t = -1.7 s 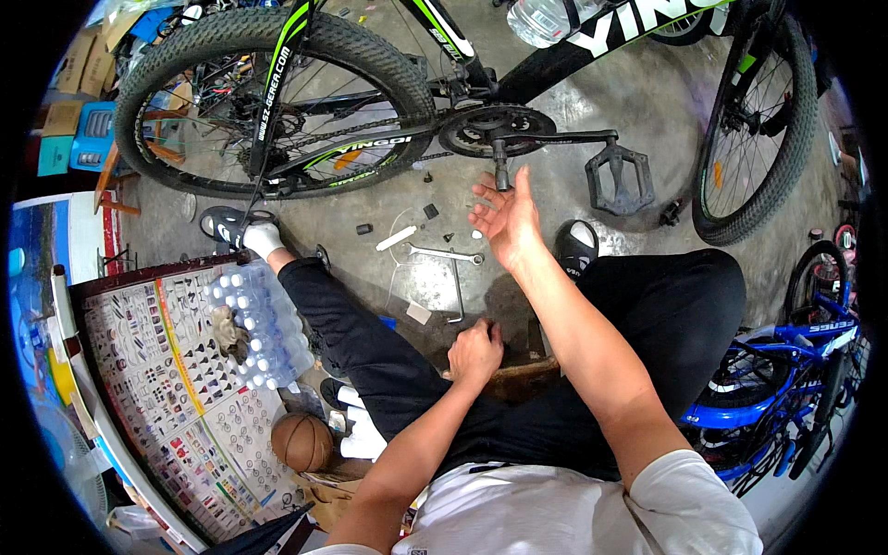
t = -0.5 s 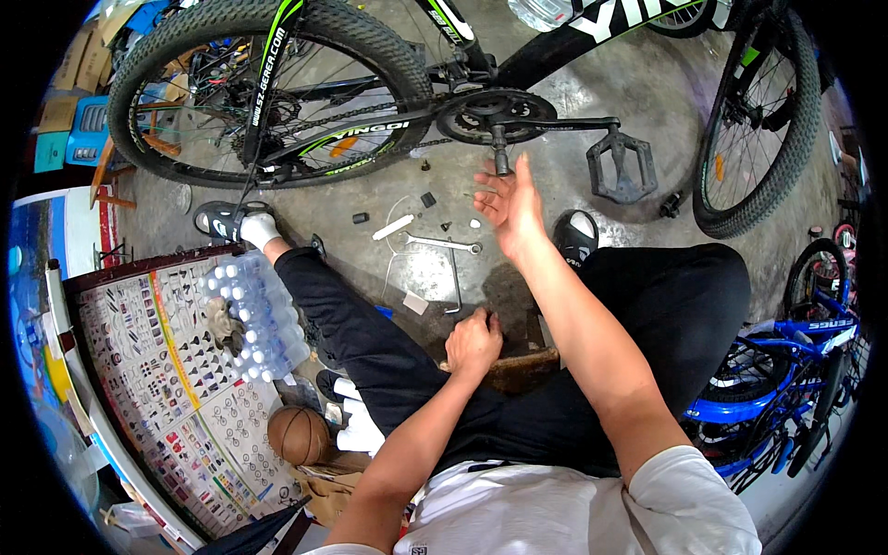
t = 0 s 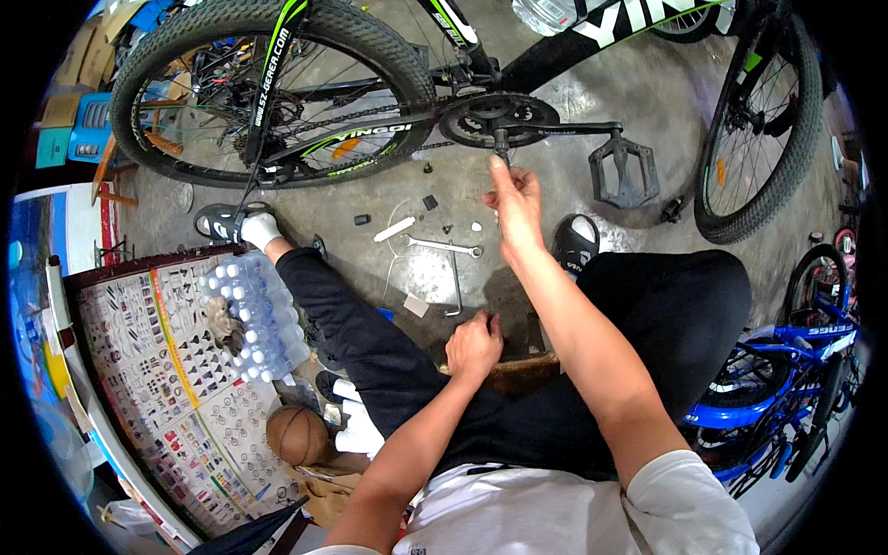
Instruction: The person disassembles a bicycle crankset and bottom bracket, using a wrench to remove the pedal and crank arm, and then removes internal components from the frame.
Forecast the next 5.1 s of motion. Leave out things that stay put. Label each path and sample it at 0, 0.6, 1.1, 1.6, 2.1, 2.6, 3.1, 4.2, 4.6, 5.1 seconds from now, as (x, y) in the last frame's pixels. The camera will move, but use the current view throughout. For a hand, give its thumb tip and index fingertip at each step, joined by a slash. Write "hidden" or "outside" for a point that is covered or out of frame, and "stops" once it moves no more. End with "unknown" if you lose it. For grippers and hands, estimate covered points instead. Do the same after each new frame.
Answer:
silver combination wrench: (445, 246) (445, 246) (445, 246) (445, 246) (445, 246) (445, 246) (445, 246) (447, 216) (451, 179) (449, 175)
black crank arm with pedal: (574, 129) (574, 129) (574, 129) (574, 129) (574, 129) (574, 129) (557, 134) (548, 136) stops
left hand: (494, 319)/(485, 323) (495, 321)/(486, 327) (496, 321)/(486, 327) (495, 321)/(487, 328) (496, 321)/(486, 328) (500, 306)/(494, 305) (448, 268)/(438, 275) (429, 244)/(430, 241) (436, 190)/(438, 189) (429, 184)/(421, 179)
right hand: (512, 161)/(491, 173) (519, 159)/(490, 177) (524, 163)/(491, 177) (517, 159)/(495, 175) (505, 159)/(494, 176) (509, 165)/(495, 189) (579, 149)/(589, 137) (566, 150)/(571, 145) (564, 152)/(579, 151) (566, 153)/(580, 150)

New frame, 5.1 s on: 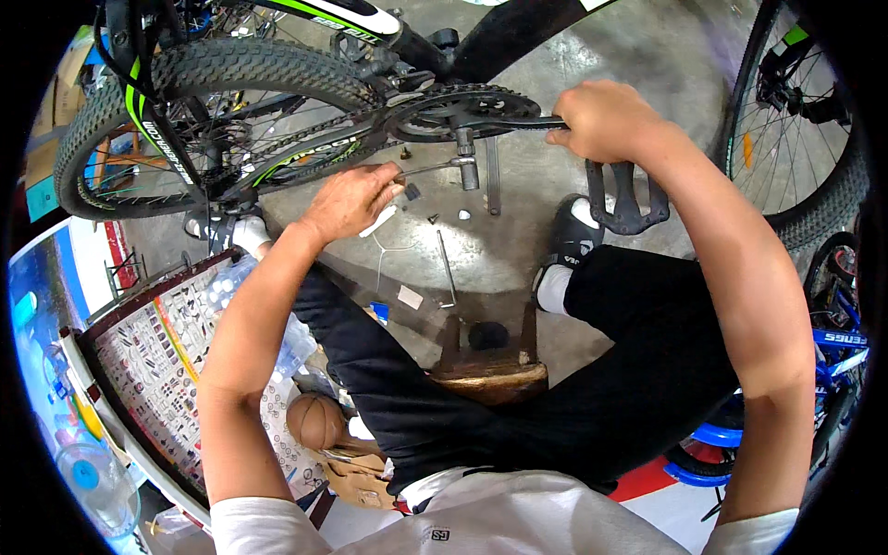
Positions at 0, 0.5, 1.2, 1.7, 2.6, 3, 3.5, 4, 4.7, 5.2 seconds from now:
silver combination wrench: (420, 169) (406, 168) (412, 182) (417, 176) (410, 177) (395, 179) (387, 178) (392, 167) (382, 174) (393, 169)
black crank arm with pedal: (534, 123) (528, 122) (529, 122) (533, 123) (528, 124) (519, 123) (511, 123) (517, 115) (536, 117) (542, 116)
left hand: (395, 187)/(387, 180) (350, 194)/(348, 176) (392, 202)/(378, 199) (403, 191)/(391, 187) (381, 209)/(376, 186) (354, 210)/(356, 186) (333, 207)/(335, 184) (335, 217)/(340, 180) (272, 154)/(304, 149) (253, 151)/(281, 172)
right hand: (555, 140)/(575, 132) (561, 137)/(570, 129) (556, 137)/(567, 126) (557, 137)/(574, 128) (570, 129)/(572, 127) (573, 126)/(565, 126) (561, 121)/(553, 123) (570, 115)/(560, 114) (587, 121)/(584, 120) (582, 127)/(594, 122)

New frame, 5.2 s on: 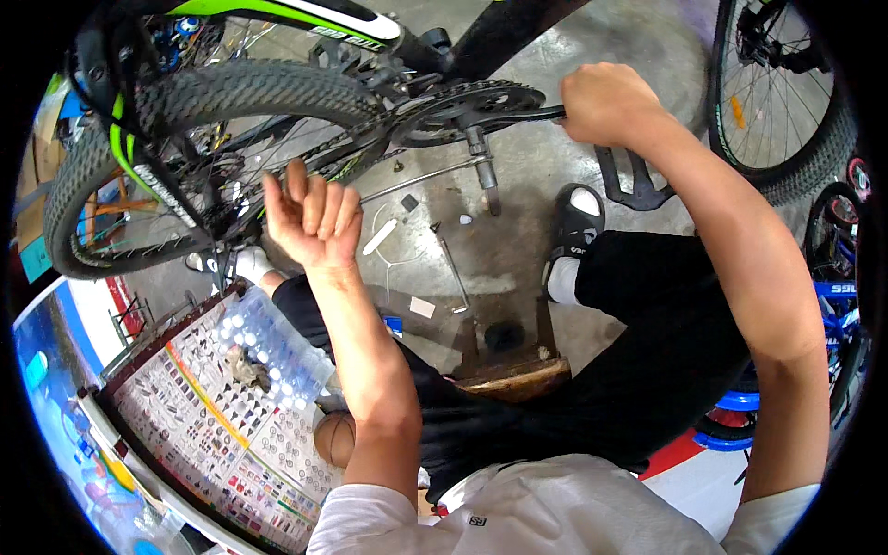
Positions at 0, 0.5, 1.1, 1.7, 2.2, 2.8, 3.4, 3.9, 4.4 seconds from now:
silver combination wrench: (402, 185) (386, 166) (387, 180) (386, 187) (389, 194) (514, 194) (537, 146) (538, 147) (538, 126)
black crank arm with pedal: (538, 114) (515, 96) (510, 107) (498, 109) (512, 107) (545, 99) stops
left hand: (258, 182)/(290, 201) (278, 151)/(301, 161) (274, 174)/(302, 185) (384, 197)/(354, 210) (396, 230)/(406, 233) (556, 211)/(563, 212) (557, 166)/(561, 167) (444, 173)/(452, 166) (451, 139)/(471, 152)
right hand: (579, 121)/(590, 115) (567, 102)/(557, 92) (559, 103)/(550, 94) (548, 109)/(537, 98) (561, 108)/(554, 98) (571, 256)/(580, 225) (582, 184)/(575, 162) (593, 167)/(581, 151) (616, 89)/(586, 108)

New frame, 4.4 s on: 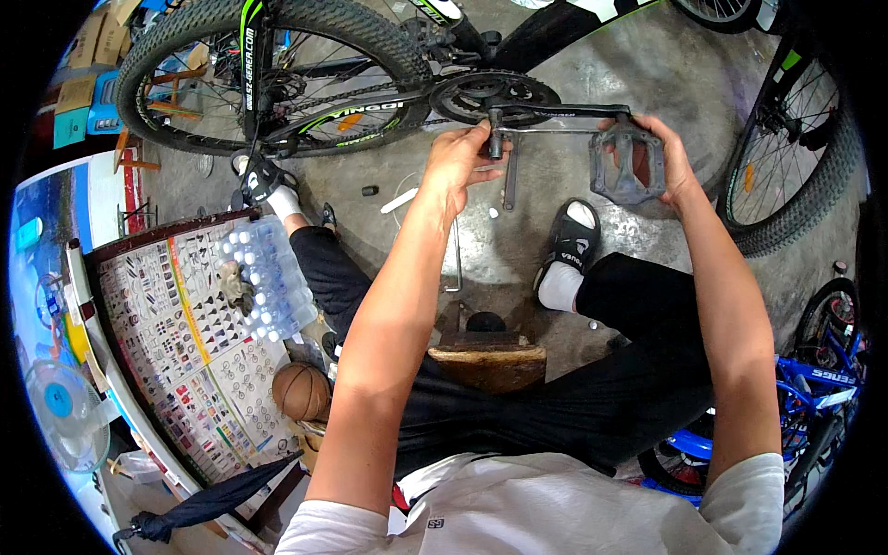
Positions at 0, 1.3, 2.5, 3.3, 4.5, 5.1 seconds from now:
silver combination wrench: (562, 130) (561, 123) (558, 139) (558, 137) (549, 150) (548, 163)
left hand: (486, 119)/(500, 136) (487, 130)/(504, 145) (489, 146)/(498, 133) (491, 144)/(497, 132) (496, 148)/(505, 144) (505, 166)/(506, 151)
right hand: (636, 114)/(607, 126) (641, 73)/(625, 102) (617, 146)/(612, 144) (602, 135)/(594, 139) (571, 160)/(590, 171) (566, 185)/(591, 188)

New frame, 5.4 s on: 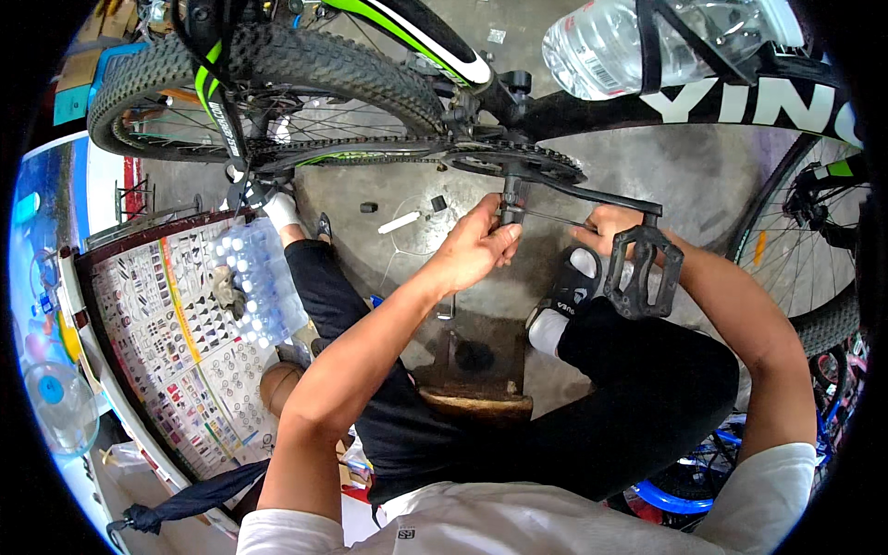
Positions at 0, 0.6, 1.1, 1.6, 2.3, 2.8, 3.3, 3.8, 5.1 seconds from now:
silver combination wrench: (558, 219) (550, 226) (549, 222) (585, 215) (572, 208) (561, 213) (563, 215) (558, 218) (550, 208)
left hand: (520, 229)/(521, 209) (516, 237)/(505, 213) (521, 237)/(506, 222) (524, 221)/(525, 219) (523, 219)/(523, 217) (519, 219)/(517, 194) (537, 216)/(513, 192) (544, 226)/(504, 187) (522, 224)/(498, 188)
right hand: (574, 235)/(603, 245) (568, 234)/(583, 234) (549, 233)/(568, 231) (604, 239)/(617, 238) (592, 231)/(615, 226) (581, 237)/(599, 229) (581, 222)/(604, 231) (582, 219)/(597, 225) (554, 222)/(569, 215)

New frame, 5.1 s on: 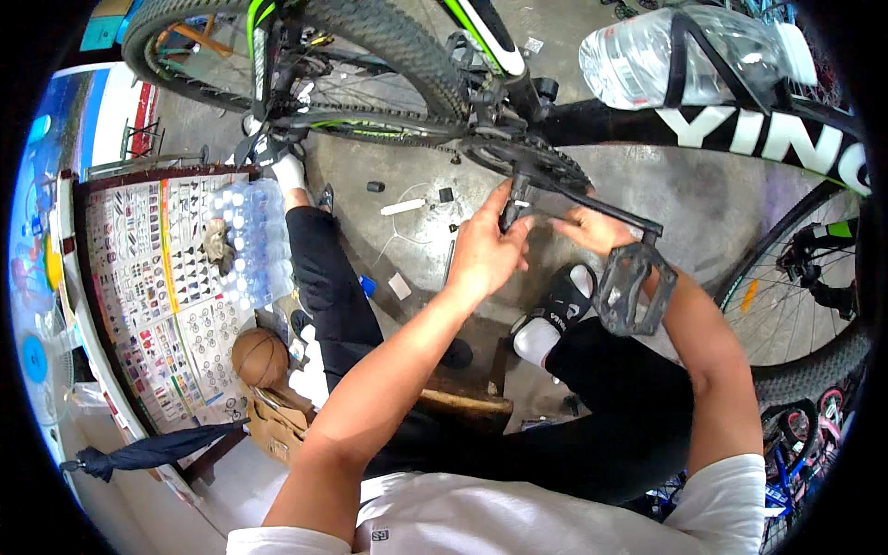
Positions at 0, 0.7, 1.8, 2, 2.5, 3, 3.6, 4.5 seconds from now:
silver combination wrench: (555, 216) (577, 213) (551, 219) (547, 222) (552, 222) (537, 220) (582, 210) (549, 204)
cylindrical metal crank puller: (516, 204) (514, 193) (507, 200) (505, 206) (518, 210) (515, 207) (510, 197) (501, 191)
right hand: (557, 231)/(572, 227) (604, 235)/(603, 246) (559, 250)/(580, 260) (561, 247)/(576, 250) (565, 232)/(578, 229) (538, 236)/(538, 225) (618, 249)/(617, 235) (566, 233)/(593, 236)

